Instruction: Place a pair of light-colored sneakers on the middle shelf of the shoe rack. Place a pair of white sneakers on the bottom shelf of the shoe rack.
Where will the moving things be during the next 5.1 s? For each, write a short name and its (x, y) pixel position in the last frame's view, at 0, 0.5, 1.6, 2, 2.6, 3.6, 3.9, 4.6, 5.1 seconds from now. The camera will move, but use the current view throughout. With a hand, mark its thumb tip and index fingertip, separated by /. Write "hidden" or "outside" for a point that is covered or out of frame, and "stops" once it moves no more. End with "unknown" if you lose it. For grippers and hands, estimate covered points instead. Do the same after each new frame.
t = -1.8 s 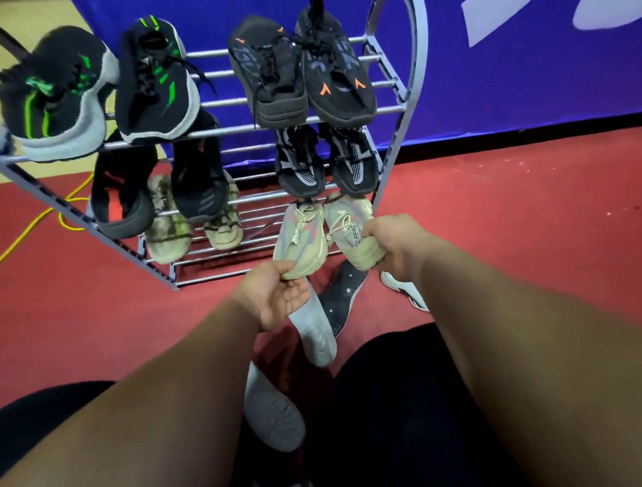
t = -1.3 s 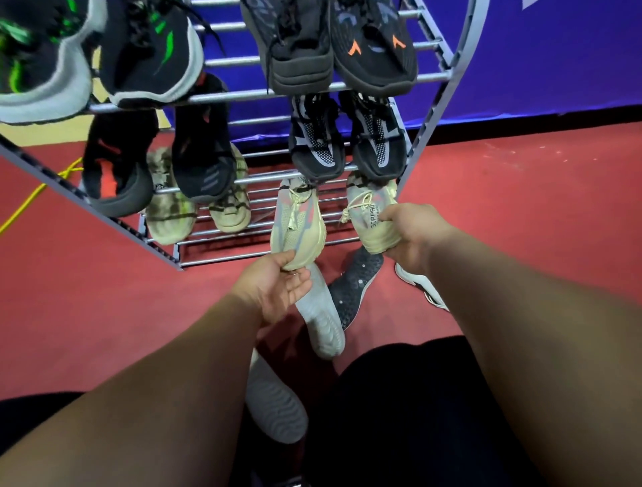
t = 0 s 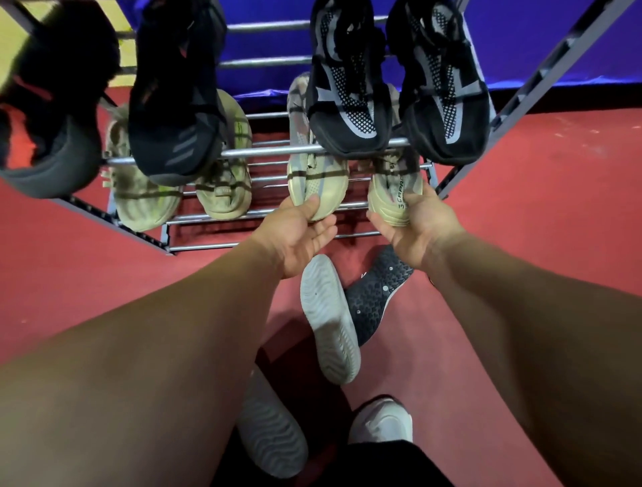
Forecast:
beige sneaker with lettered heel: (394, 181) (387, 179) stops
white sneaker with wavy sole: (330, 318) (330, 318) (330, 318) (330, 318) (330, 318) (330, 315) (328, 315) (302, 325) (279, 336)
white sneaker with wavy sole: (269, 424) (269, 424) (269, 424) (269, 424) (269, 424) (269, 424) (269, 424) (269, 424) (261, 412)
left hand: (318, 201)/(322, 196) (325, 205)/(333, 210) (318, 201)/(328, 212) (325, 201)/(329, 207) (330, 201)/(334, 209) (328, 316)/(317, 322) (338, 329)/(332, 331) (323, 320)/(318, 326) (242, 355)/(239, 363)
right hand: (405, 198)/(399, 178) (398, 189)/(393, 178) (388, 192)/(391, 179) (390, 193)/(395, 180) (394, 180)/(386, 181) (338, 302)/(339, 306) (334, 297)/(334, 303) (305, 304)/(301, 306) (323, 316)/(323, 319)

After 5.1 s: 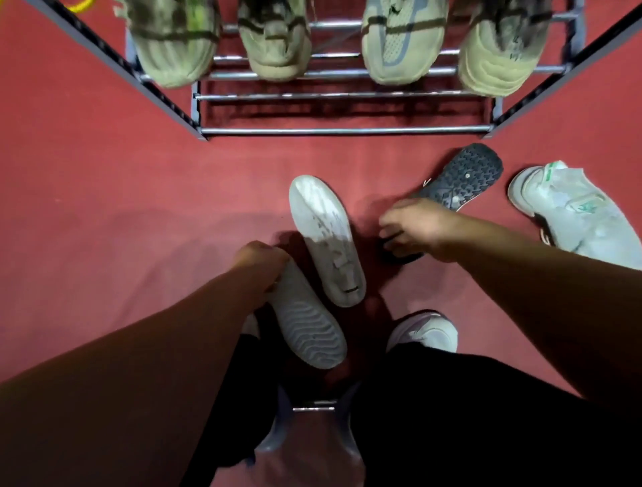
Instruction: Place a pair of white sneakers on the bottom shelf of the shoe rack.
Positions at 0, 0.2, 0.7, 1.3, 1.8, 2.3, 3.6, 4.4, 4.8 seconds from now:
white sneaker with wavy sole: (327, 240) (324, 239) (305, 211) (308, 196) (308, 196) (318, 202) (214, 178) (197, 120) (207, 111)
white sneaker with wavy sole: (304, 311) (297, 308) (303, 301) (353, 264) (400, 197) (378, 226) (310, 201) (260, 118) (260, 89)
left hand: (286, 254)/(283, 262) (268, 269)/(259, 279) (290, 268)/(286, 264) (318, 227)/(340, 231) (328, 239)/(327, 240) (350, 251)/(352, 253) (236, 252)/(241, 240) (213, 161)/(221, 157) (220, 134)/(229, 133)
right hand: (381, 222)/(379, 225) (343, 291)/(360, 301) (350, 253)/(348, 259) (367, 221)/(350, 246) (408, 178)/(387, 182) (382, 276)/(374, 270) (317, 262)/(306, 241) (273, 164)/(267, 148) (269, 127)/(271, 132)

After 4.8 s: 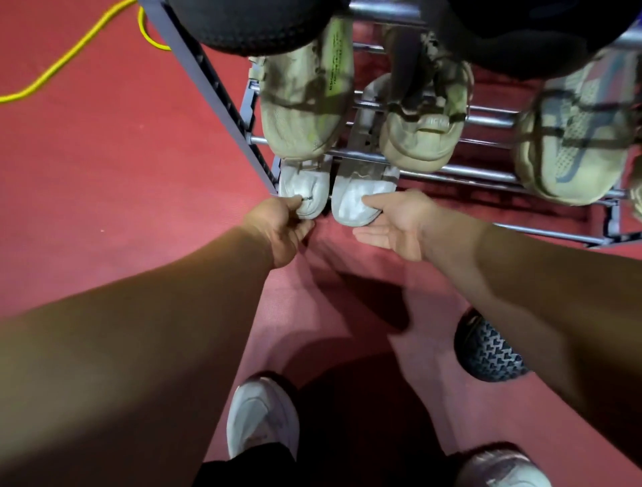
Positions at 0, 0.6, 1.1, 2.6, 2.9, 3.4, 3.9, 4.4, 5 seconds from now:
white sneaker with wavy sole: (306, 181) (315, 172) (314, 171) (379, 187) stops
white sneaker with wavy sole: (365, 166) (366, 149) (367, 146) (373, 169) stops
white knit sneaker with black sole: (499, 343) (499, 343) (499, 343) (499, 343) (499, 343) (499, 343) (499, 343) (499, 343) (529, 298)
left hand: (303, 199)/(312, 199) (304, 186)/(311, 190) (304, 185)/(310, 188) unknown
right hand: (359, 202)/(357, 205) (376, 198)/(373, 181) (380, 197)/(378, 180) unknown

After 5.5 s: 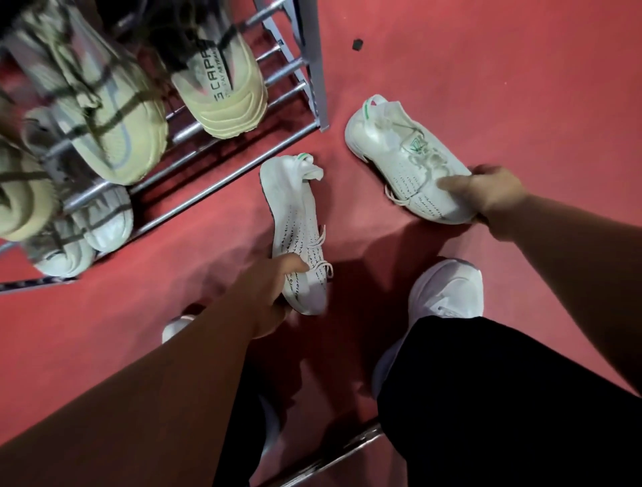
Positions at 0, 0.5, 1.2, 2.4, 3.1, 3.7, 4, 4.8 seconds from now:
white knit sneaker with black sole: (297, 233) (284, 244) (318, 248) (231, 220) (228, 210) (212, 168) stops
white knit sneaker with green accents: (411, 163) (437, 255) (366, 231) (291, 185) (272, 150) (273, 152) (271, 151) (259, 142)
left hand: (308, 272)/(311, 253) (283, 280)/(294, 268) (339, 314)/(344, 289) (249, 285)/(256, 255) (249, 263)/(251, 240) (218, 192)/(225, 186) (223, 204)/(228, 198) (218, 187)/(227, 179)
right hand: (435, 187)/(448, 181) (471, 213)/(450, 215) (386, 230)/(387, 241) (309, 217)/(304, 204) (281, 168)/(278, 184) (286, 171)/(276, 180) (284, 168)/(274, 177) (266, 144)/(265, 158)

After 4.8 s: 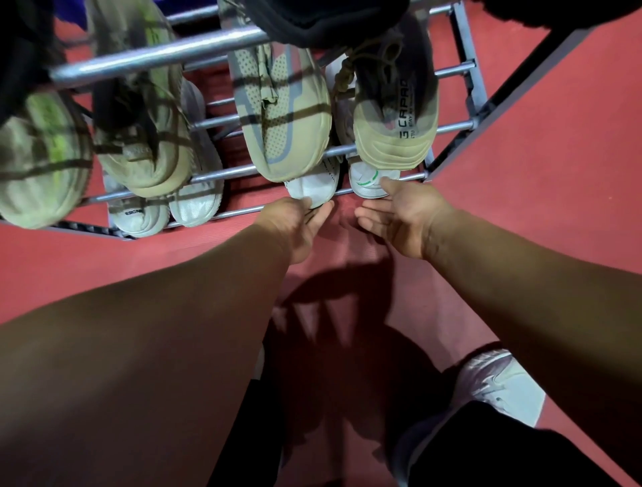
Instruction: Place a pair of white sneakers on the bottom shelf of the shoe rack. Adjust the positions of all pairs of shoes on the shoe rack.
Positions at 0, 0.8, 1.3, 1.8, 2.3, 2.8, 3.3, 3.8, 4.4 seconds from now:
white knit sneaker with black sole: (314, 183) (312, 183) (303, 191) stops
left hand: (315, 203)/(322, 198) (303, 200)/(309, 202) (221, 240)/(221, 248) unknown
right hand: (378, 181)/(369, 192) (378, 177)/(378, 193) (453, 213)/(455, 228) unknown

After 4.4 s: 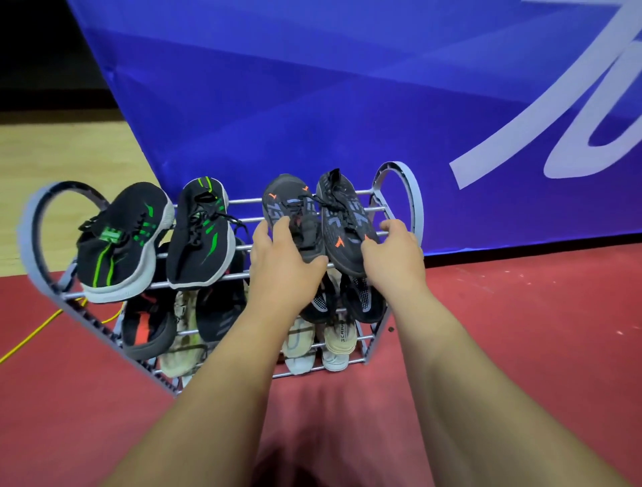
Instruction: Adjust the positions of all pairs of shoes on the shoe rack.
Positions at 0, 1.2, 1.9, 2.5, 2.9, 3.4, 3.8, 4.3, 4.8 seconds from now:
dark gray sneaker with orange marks: (346, 223) (351, 220) (340, 199) (326, 187) (324, 163) (351, 219) (359, 220) stops
dark gray sneaker with orange marks: (295, 216) (300, 219) (304, 241) (304, 241) (304, 241) (295, 222) (300, 222) (300, 222) (304, 224)
left hand: (326, 257)/(288, 219) (324, 265)/(300, 247) (239, 181)/(258, 200) (248, 211)/(253, 213) (324, 217)/(309, 201) (321, 244)/(291, 232) (332, 259)/(298, 247) (330, 255)/(301, 247) (335, 256)/(306, 247)
right hand: (370, 241)/(380, 224) (370, 254)/(372, 245) (406, 216)/(405, 216) (407, 164)/(382, 170) (315, 193)/(313, 193) (368, 219)/(361, 227) (354, 263)/(395, 222) (347, 256)/(379, 232) (347, 257)/(379, 227)

